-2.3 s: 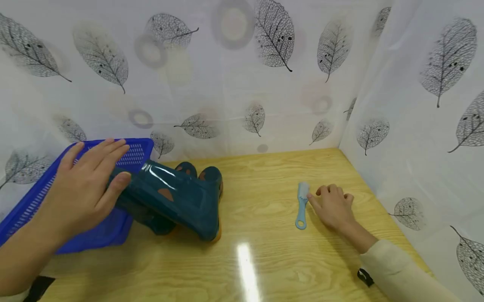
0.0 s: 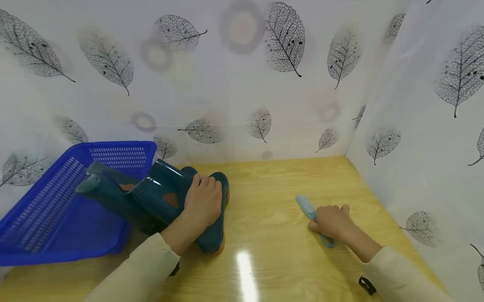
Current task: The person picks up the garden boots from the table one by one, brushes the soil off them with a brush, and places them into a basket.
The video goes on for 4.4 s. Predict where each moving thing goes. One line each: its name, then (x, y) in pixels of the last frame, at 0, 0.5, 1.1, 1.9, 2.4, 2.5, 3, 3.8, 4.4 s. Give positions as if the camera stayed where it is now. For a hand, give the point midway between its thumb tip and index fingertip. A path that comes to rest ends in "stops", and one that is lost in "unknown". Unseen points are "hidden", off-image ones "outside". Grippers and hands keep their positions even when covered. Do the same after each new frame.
dark teal rubber boot: (189, 206) (203, 207) (225, 215) (242, 226) (242, 226) (241, 227) (241, 228) (235, 227) hidden
light blue brush: (314, 219) (316, 217) (317, 215) (317, 217) (315, 214) (319, 212) (312, 216) (304, 224) (299, 227)
left hand: (214, 192) (229, 196) (255, 212) (267, 224) (266, 222) (266, 222) (266, 224) (257, 214) unknown
right hand: (318, 224) (318, 220) (316, 212) (311, 213) (311, 214) (312, 211) (306, 208) (301, 226) (297, 230)

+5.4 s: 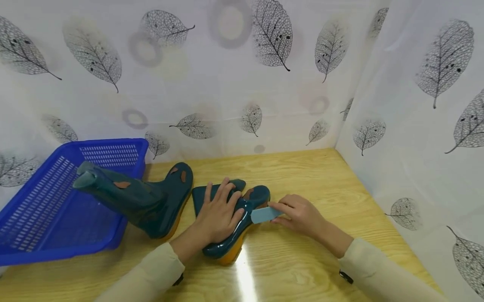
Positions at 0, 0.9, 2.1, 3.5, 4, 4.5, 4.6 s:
light blue brush: (274, 213) (282, 212) (286, 210) (287, 215) (279, 212) (286, 211) (287, 211)
right hand: (271, 215) (279, 215) (281, 214) (284, 217) (275, 213) (283, 212) (283, 212)

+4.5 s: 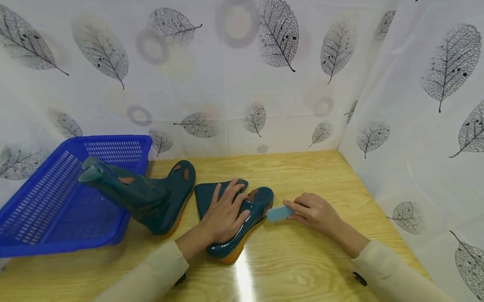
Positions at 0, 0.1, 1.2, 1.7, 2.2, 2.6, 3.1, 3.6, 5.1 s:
light blue brush: (289, 211) (290, 211) (290, 215) (288, 211) (286, 211) (293, 208) (288, 210) (291, 209) (309, 200)
right hand: (285, 212) (285, 212) (286, 216) (284, 211) (280, 212) (287, 209) (282, 211) (286, 209) (304, 201)

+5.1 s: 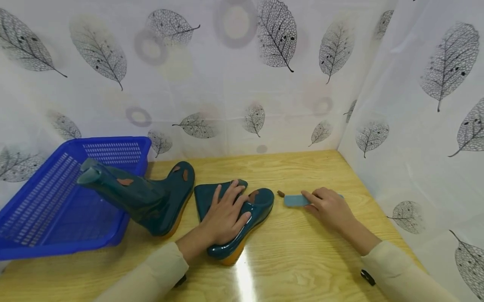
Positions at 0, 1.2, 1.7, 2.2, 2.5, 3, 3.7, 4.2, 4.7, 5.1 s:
light blue brush: (309, 200) (303, 197) (302, 198) (293, 193) (265, 187) (257, 192) (258, 198) (252, 200) stops
right hand: (303, 201) (300, 199) (299, 200) (289, 195) (262, 190) (251, 195) (253, 200) (247, 202) (251, 194) (248, 198)

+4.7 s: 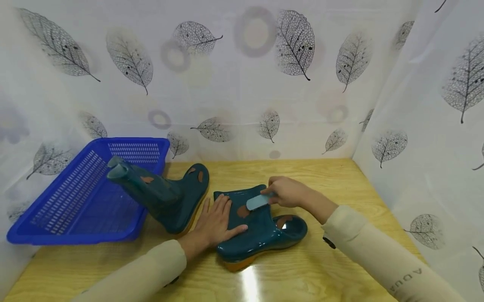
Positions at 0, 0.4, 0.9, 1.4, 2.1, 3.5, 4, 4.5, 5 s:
light blue brush: (269, 198) (267, 201) (257, 204) (267, 196) (258, 204) (255, 202) (261, 199) (255, 201) (259, 202)
right hand: (264, 198) (261, 201) (251, 203) (262, 197) (253, 206) (249, 204) (255, 201) (248, 202) (252, 203)

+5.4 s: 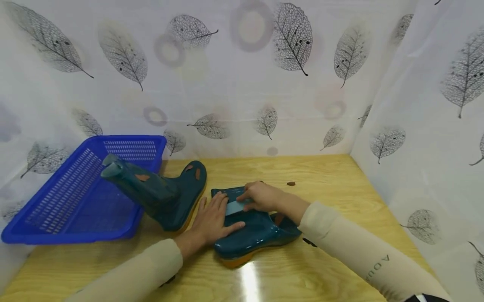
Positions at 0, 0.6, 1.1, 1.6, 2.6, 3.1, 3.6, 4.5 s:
light blue brush: (248, 204) (264, 188) (248, 208) (254, 192) (255, 200) (254, 200) (264, 186) (283, 175)
right hand: (239, 206) (258, 191) (242, 207) (250, 194) (251, 197) (250, 201) (260, 189) (282, 179)

